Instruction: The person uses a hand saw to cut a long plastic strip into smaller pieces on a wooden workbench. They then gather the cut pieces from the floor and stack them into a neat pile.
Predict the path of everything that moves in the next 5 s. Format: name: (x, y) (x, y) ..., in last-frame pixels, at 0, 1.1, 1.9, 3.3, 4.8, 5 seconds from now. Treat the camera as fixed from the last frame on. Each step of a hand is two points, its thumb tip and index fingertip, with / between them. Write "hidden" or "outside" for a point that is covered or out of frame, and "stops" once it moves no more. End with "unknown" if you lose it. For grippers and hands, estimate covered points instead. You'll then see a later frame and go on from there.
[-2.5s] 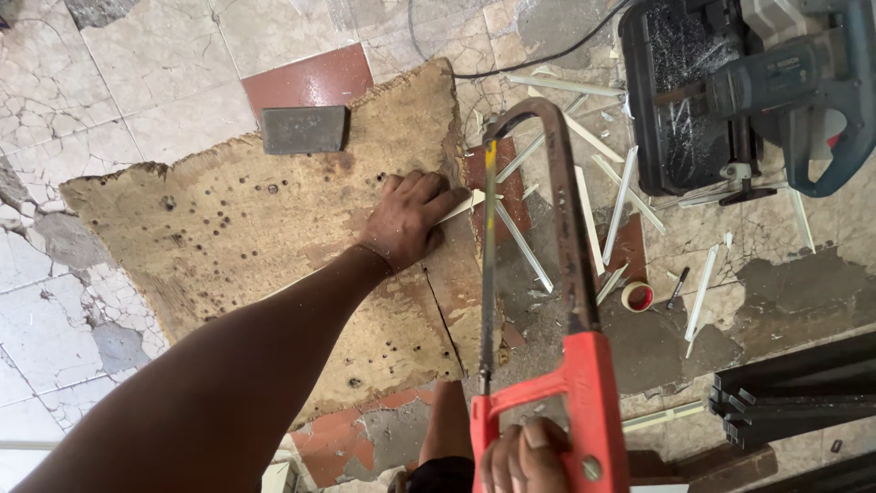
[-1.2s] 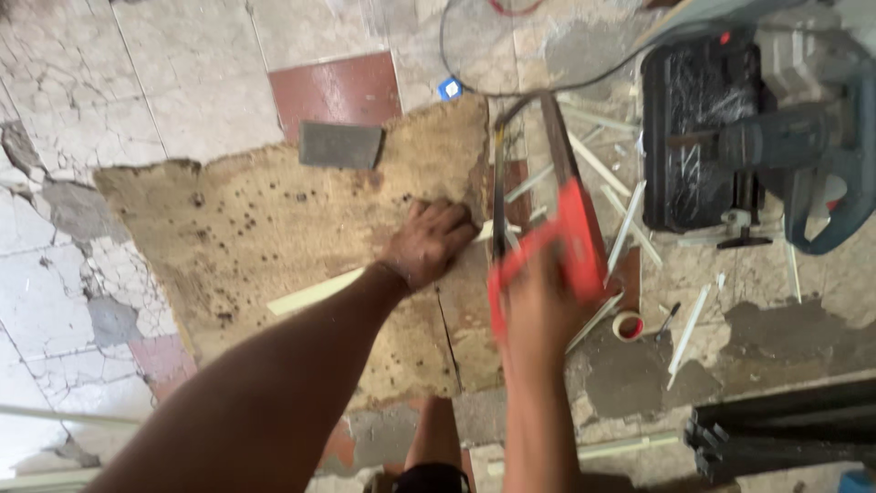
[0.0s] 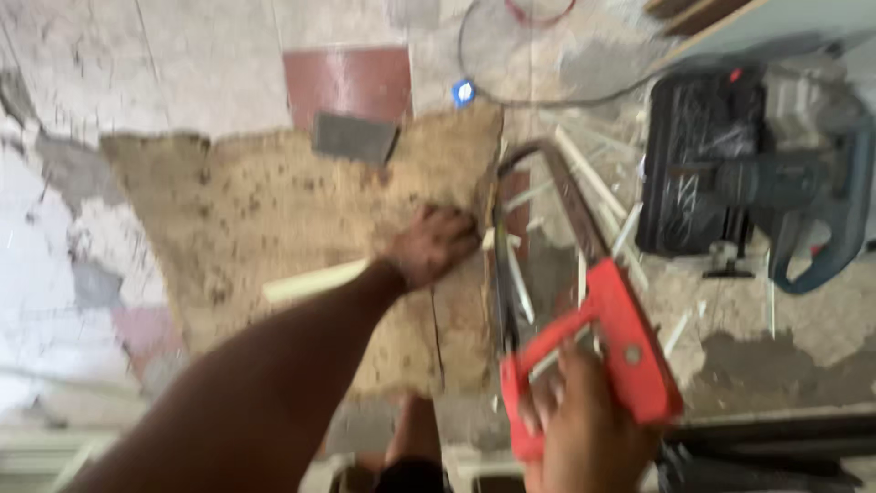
red-handled hacksaw: (575, 301) (551, 290) (592, 282) (561, 251) (568, 290) (573, 335)
cream plastic strip bundle: (376, 267) (380, 296) (406, 267) (392, 265) (407, 268) (409, 272)
left hand: (466, 262)/(481, 246) (467, 322)/(478, 311) (485, 253)/(497, 240) (476, 246)/(488, 235) (481, 254)/(495, 245) (482, 256)/(499, 248)
right hand: (562, 300)/(571, 287) (543, 313)/(559, 317) (585, 331)/(593, 343) (581, 277)/(582, 288) (581, 335)/(577, 351) (567, 335)/(565, 346)

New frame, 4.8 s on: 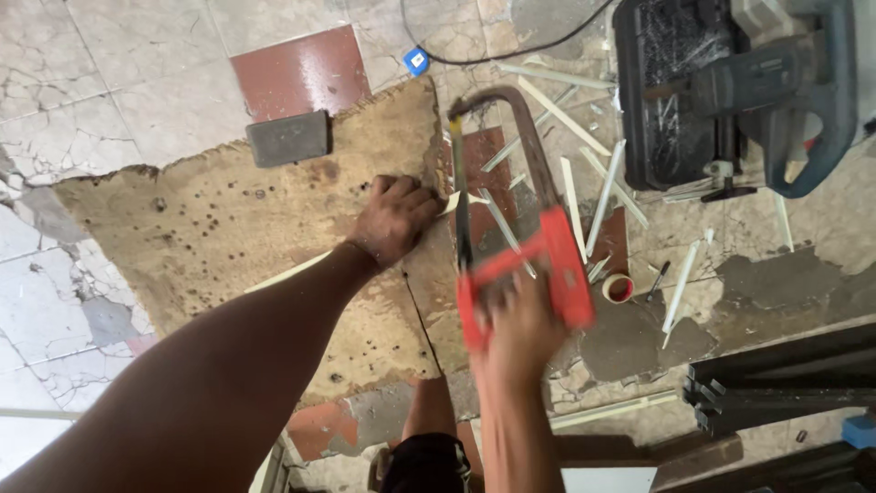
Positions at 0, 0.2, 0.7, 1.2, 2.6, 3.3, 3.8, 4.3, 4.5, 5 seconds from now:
red-handled hacksaw: (517, 233) (536, 279) (528, 296) (498, 160) (520, 324) (423, 299) stops
cream plastic strip bundle: (356, 246) (357, 250) (357, 250) (360, 230) (386, 199) (384, 191) (360, 208) (497, 189) (522, 238) (539, 433)
left hand: (431, 216)/(443, 204) (432, 218)/(446, 206) (434, 219)/(448, 204) (442, 215)/(453, 197) (418, 179)/(409, 168) (405, 170)/(400, 162) (390, 185)/(387, 185) (457, 245)/(458, 244) (495, 282)/(498, 279) (569, 443)/(574, 422)
right hand: (534, 277)/(532, 294) (524, 280)/(524, 292) (525, 245)/(520, 252) (494, 219)/(503, 212) (467, 364)/(484, 329) (417, 246)/(447, 219) (475, 203)/(518, 171) (676, 310)/(694, 299) outside outside

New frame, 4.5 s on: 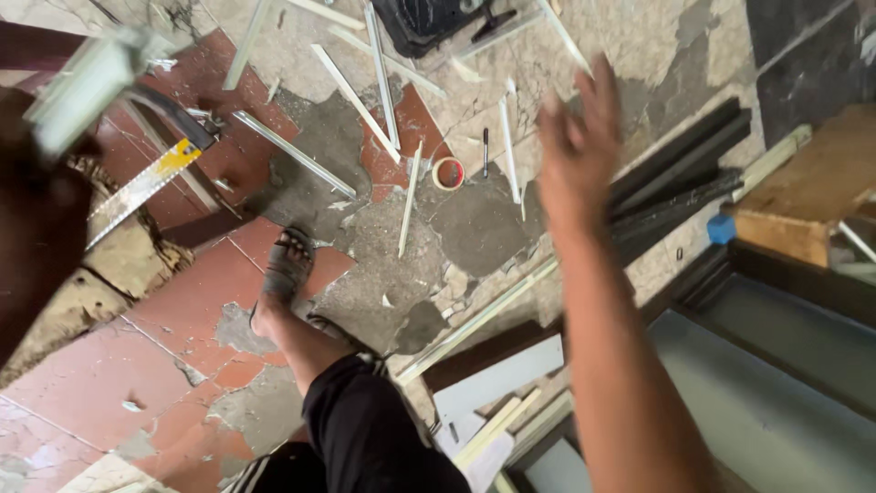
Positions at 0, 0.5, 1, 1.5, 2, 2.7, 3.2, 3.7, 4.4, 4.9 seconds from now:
cream plastic strip bundle: (82, 96) (291, 336) (453, 251) (430, 214) (415, 218) (410, 103) (389, 132) (382, 170) (393, 210) (407, 222)
cream plastic strip: (509, 149) (509, 149) (509, 149) (509, 149) (509, 149) (544, 124) (513, 122) (452, 214) hidden hidden
left hand: (88, 170)/(87, 163) (344, 332)/(343, 309) (478, 261)/(473, 246) (444, 212)/(443, 207) (427, 213)/(424, 208) (410, 110)/(423, 102) (360, 104)/(378, 98) (367, 146)/(368, 131) (371, 203)/(378, 176) (383, 212)/(397, 189)
right hand: (551, 103)/(594, 67) (566, 361)/(570, 373) (514, 326)/(516, 322) (508, 317)/(513, 314) (507, 310)/(514, 305) (552, 116)/(561, 111) (504, 82)/(500, 77) (409, 158)/(394, 148) (401, 215)/(386, 213) (418, 226)/(399, 225)

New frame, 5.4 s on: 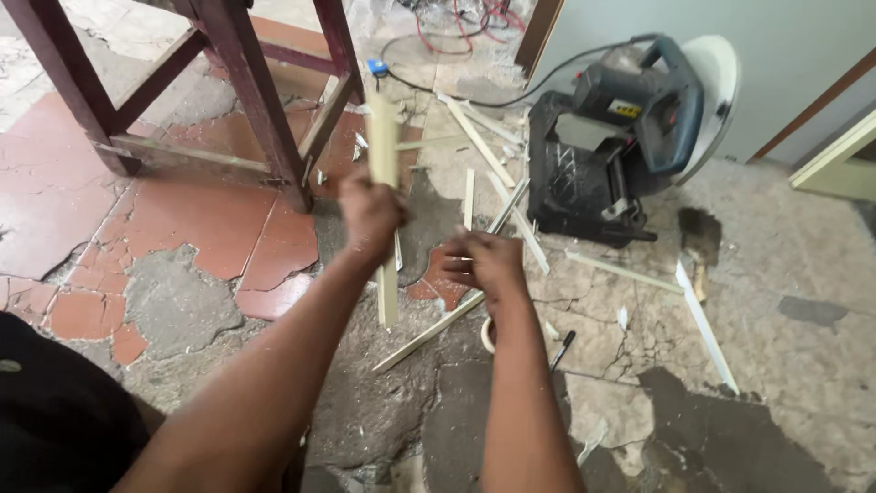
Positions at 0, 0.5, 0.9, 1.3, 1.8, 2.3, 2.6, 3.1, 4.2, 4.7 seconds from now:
cream plastic strip bundle: (385, 212) (368, 267) (361, 287) (357, 290) (357, 284) (340, 281) (336, 289) (357, 254) (366, 284) (377, 257)
cream plastic strip: (431, 330) (426, 339) (445, 320) (386, 272) (364, 281) hidden hidden hidden hidden hidden
cream plastic strip: (397, 240) (397, 240) (397, 240) (397, 240) (397, 240) (397, 240) (363, 219) (398, 216) (427, 243) (459, 196)
left hand: (383, 189)/(397, 181) (369, 249)/(382, 245) (362, 265)/(375, 261) (352, 266)/(363, 259) (351, 263)/(364, 253) (336, 258)/(342, 254) (328, 262)/(335, 261) (355, 233)/(365, 225) (361, 262)/(368, 257) (370, 238)/(377, 228)
right hand: (464, 232)/(457, 243) (413, 348)/(428, 364) (433, 326)/(441, 334) (378, 294)/(389, 281) (362, 310)/(369, 290) (377, 281)/(379, 285) (370, 259)/(378, 259) (460, 217)/(433, 219) (422, 238)/(451, 241) (468, 208)/(468, 210)

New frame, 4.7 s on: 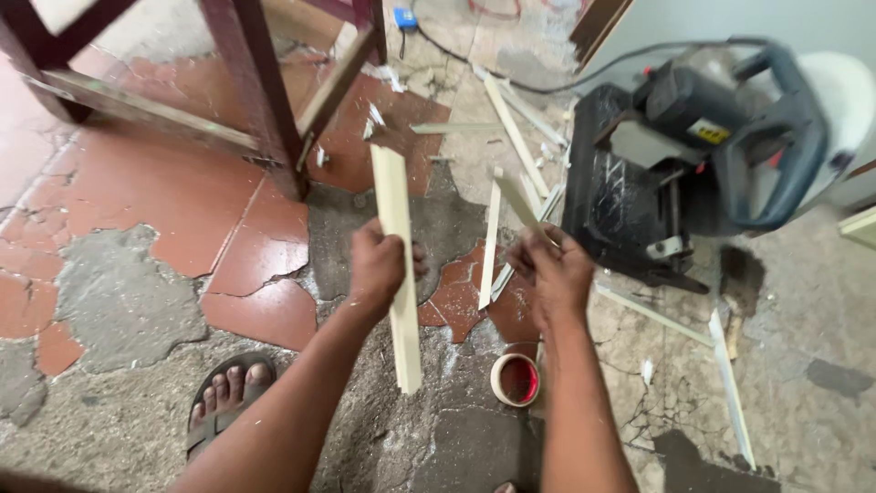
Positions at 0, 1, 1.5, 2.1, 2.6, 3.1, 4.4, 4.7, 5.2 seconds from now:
cream plastic strip bundle: (398, 270) (422, 281) (445, 285) (399, 300) (402, 308) (397, 300) (392, 269) (386, 275) (379, 289)
cream plastic strip: (524, 212) (449, 266) hidden hidden hidden hidden hidden hidden hidden
cream plastic strip: (490, 244) (490, 244) (490, 244) (490, 244) (489, 240) (416, 293) hidden hidden hidden
cream plastic strip: (527, 242) (527, 242) (527, 242) (527, 242) (527, 242) (527, 242) (531, 101) (516, 225) (520, 269)
long cream plastic strip: (516, 137) (516, 137) (516, 137) (516, 137) (516, 137) (516, 137) (516, 137) (412, 156) hidden
cream plastic strip: (546, 241) (546, 241) (546, 241) (546, 241) (546, 241) (546, 241) (546, 241) (511, 252) (525, 439)
cream plastic strip: (461, 129) (461, 129) (461, 129) (461, 129) (461, 129) (461, 129) (461, 129) (418, 181) (418, 261)
left hand: (394, 245)/(404, 231) (418, 242)/(452, 215) (445, 252)/(472, 227) (406, 257)/(411, 248) (405, 273)/(410, 260) (398, 273)/(402, 262) (392, 254)/(392, 239) (385, 248)/(388, 232) (381, 248)/(383, 234)
right hand: (532, 229)/(529, 228) (445, 284)/(427, 309) (451, 288)/(443, 294) (483, 275)/(485, 278) (478, 278)/(482, 279) (408, 346)/(414, 326) (566, 134)/(560, 118) (570, 250)/(560, 232) (522, 316)/(520, 310)

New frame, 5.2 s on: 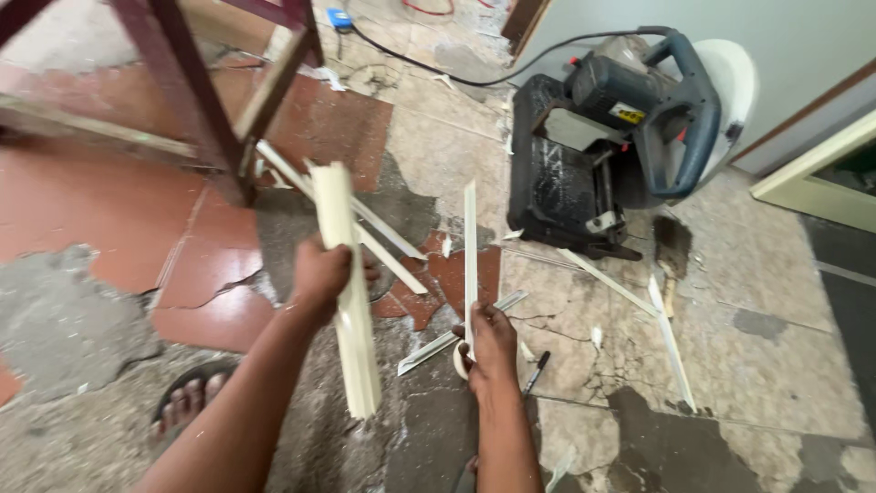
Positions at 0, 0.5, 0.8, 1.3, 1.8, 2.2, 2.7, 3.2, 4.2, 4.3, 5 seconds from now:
cream plastic strip bundle: (345, 290) (355, 236) (349, 247) (383, 255) (347, 246) (345, 261) (409, 254) (464, 219) (489, 335) (493, 339) (331, 115)
cream plastic strip: (471, 267) (372, 247) (353, 283) hidden hidden hidden hidden hidden hidden hidden hidden
left hand: (347, 253)/(349, 241) (354, 182)/(373, 178) (343, 186)/(365, 167) (389, 240)/(408, 207) (333, 266)/(342, 251) (337, 268)/(341, 257) (409, 227)/(443, 211) (472, 228)/(495, 184) (508, 340)/(523, 307) (512, 348)/(526, 312) (347, 146)/(344, 118)
right hand: (476, 314)/(474, 310) (396, 318)/(396, 292) (371, 344)/(371, 315) (361, 340)/(376, 305) (328, 285)/(334, 271) (326, 321)/(326, 312) (406, 310)/(386, 299) (434, 300)/(420, 280) (621, 251)/(624, 224) (625, 254)/(630, 229) (536, 263)/(541, 255)

